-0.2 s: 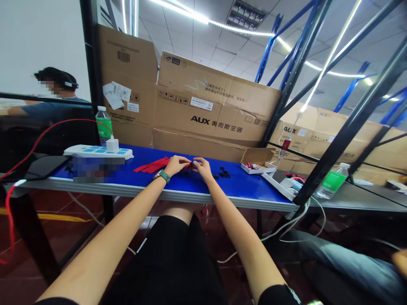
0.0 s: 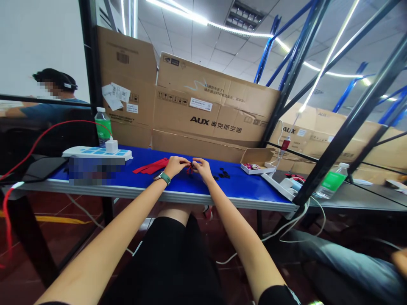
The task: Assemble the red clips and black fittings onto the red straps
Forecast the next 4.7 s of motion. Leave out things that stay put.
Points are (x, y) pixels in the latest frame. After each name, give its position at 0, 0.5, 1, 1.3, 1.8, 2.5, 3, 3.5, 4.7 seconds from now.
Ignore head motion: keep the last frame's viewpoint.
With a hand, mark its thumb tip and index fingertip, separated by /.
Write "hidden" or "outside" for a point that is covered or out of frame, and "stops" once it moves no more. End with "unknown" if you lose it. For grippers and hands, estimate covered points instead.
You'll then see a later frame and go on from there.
plain red strap: hidden hidden hidden hidden hidden hidden (187, 170) (196, 174) (197, 176)
left hand: (190, 165)/(191, 165) (190, 165)/(190, 166) (193, 165)/(191, 161) (187, 163)/(186, 163) (184, 162)/(184, 163) (176, 168)/(180, 165) (184, 169)/(185, 171) (185, 173)/(191, 175) (187, 173)/(192, 176)
right hand: (191, 162)/(192, 160) (191, 162)/(194, 160) (195, 160)/(198, 160) (192, 163)/(194, 162) (189, 166)/(190, 166) (188, 177)/(185, 177) (216, 165)/(213, 162) (209, 170)/(205, 167) (205, 164)/(205, 166)

